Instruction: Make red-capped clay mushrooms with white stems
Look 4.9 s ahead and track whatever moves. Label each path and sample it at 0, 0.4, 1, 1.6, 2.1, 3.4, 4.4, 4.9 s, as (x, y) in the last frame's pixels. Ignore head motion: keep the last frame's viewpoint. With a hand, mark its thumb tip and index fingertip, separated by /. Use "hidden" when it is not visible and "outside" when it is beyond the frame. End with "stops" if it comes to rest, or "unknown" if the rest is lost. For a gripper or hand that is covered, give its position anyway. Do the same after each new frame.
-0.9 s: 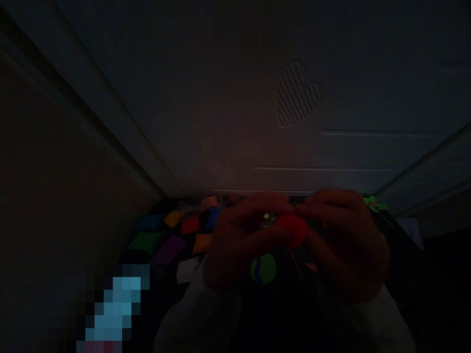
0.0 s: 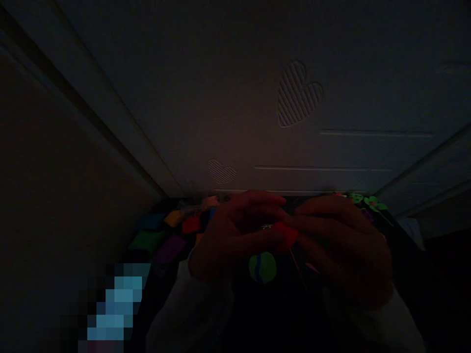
red clay mushroom cap: (284, 235) (301, 203) (276, 203) (276, 204) (277, 204) (294, 215) stops
left hand: (288, 238)/(287, 200) (293, 232)/(286, 201) (267, 207)/(271, 195) (268, 209)/(275, 195) (269, 209)/(275, 194) (282, 205)/(283, 200) (284, 213)/(273, 187) (285, 215)/(274, 188)
right hand: (292, 232)/(283, 220) (304, 211)/(304, 202) (289, 221)/(284, 204) (291, 223)/(286, 205) (291, 224)/(286, 205) (292, 219)/(292, 205) (291, 215)/(285, 202) (292, 215)/(286, 206)

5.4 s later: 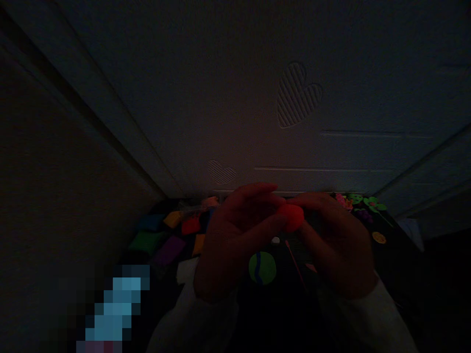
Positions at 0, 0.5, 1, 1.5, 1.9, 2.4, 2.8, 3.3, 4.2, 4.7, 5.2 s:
red clay mushroom cap: (292, 217) (290, 214) (286, 203) (291, 203) (294, 202) (295, 205) (295, 207) stops
left hand: (284, 218)/(275, 189) (289, 212)/(291, 199) (275, 196)/(287, 195) unknown
right hand: (289, 216)/(285, 206) (288, 217)/(285, 217) (285, 219)/(285, 209) (288, 221)/(291, 214) (290, 221)/(295, 213) (294, 223)/(297, 219) (293, 224)/(295, 218) (295, 224)/(294, 216) (297, 223)/(298, 218) stops

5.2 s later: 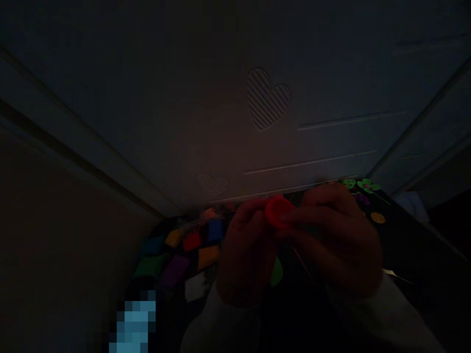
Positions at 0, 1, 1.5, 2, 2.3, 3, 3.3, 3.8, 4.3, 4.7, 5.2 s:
left hand: (264, 207)/(267, 202) (269, 213)/(271, 202) (269, 211)/(272, 198) (268, 212)/(268, 199) (268, 213)/(267, 201) (269, 212)/(266, 199) (264, 209)/(265, 200) (267, 208)/(267, 197) (262, 200)/(270, 204) (261, 199)/(274, 208) (264, 208)/(271, 204)

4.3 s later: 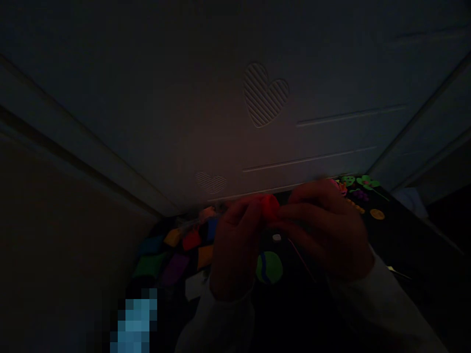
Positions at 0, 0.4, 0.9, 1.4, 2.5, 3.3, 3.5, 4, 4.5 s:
left hand: (260, 197)/(268, 201) (259, 196)/(272, 205) (262, 205)/(269, 201) (263, 206)/(269, 200) (263, 204)/(271, 205) (259, 202)/(266, 203) (259, 202)/(268, 205) (265, 207)/(269, 201) (263, 204)/(271, 210)
right hand: (273, 223)/(276, 216) (273, 226)/(275, 217) (273, 225)/(278, 212) (273, 224)/(276, 212) (273, 223)/(276, 217) (268, 228)/(272, 213) (272, 228)/(273, 219) (269, 229)/(278, 215) (266, 238)/(275, 218)

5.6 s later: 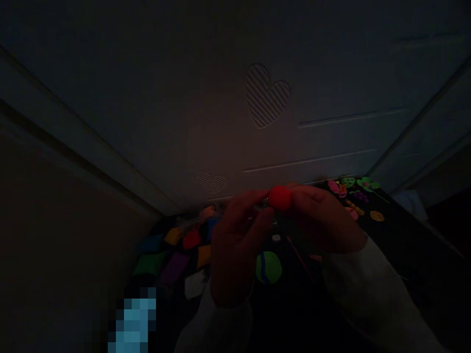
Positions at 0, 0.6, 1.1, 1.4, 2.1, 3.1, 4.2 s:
red clay mushroom cap: (280, 198) (277, 207) (278, 211) (275, 210) (270, 213) (263, 205) (266, 211)
left hand: (270, 210)/(269, 193) (279, 223)/(273, 197) (278, 226)/(278, 200) (275, 220)/(274, 201) (273, 223)/(269, 197) (249, 200)/(255, 194) (253, 209)/(259, 198)
right hand: (289, 197)/(280, 202) (285, 198)/(272, 208) (281, 199)/(275, 212) (281, 201)/(277, 216) (277, 204)/(270, 219) (263, 217)/(261, 212) (270, 211)/(263, 209)

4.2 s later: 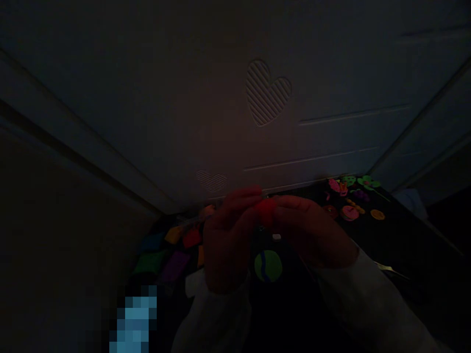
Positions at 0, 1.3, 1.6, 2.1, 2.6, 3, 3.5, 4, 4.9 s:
red clay mushroom cap: (265, 211) (265, 208) (269, 211) (271, 216) (264, 209) (264, 211) (263, 216) (264, 215) (264, 229)
left hand: (252, 210)/(258, 199) (259, 213)/(259, 195) (262, 215)/(264, 204) (266, 226)/(266, 207) (265, 219)/(261, 198) (262, 220)/(263, 200) (267, 227)/(265, 205) (270, 226)/(267, 203) (261, 230)/(267, 212)
right hand: (269, 211)/(262, 209) (272, 204)/(266, 214) (273, 205)/(268, 218) (277, 203)/(273, 220) (269, 214)/(264, 212) (268, 213)/(266, 218) (268, 216)/(265, 220) (270, 212)/(268, 221) (276, 225)/(271, 221)

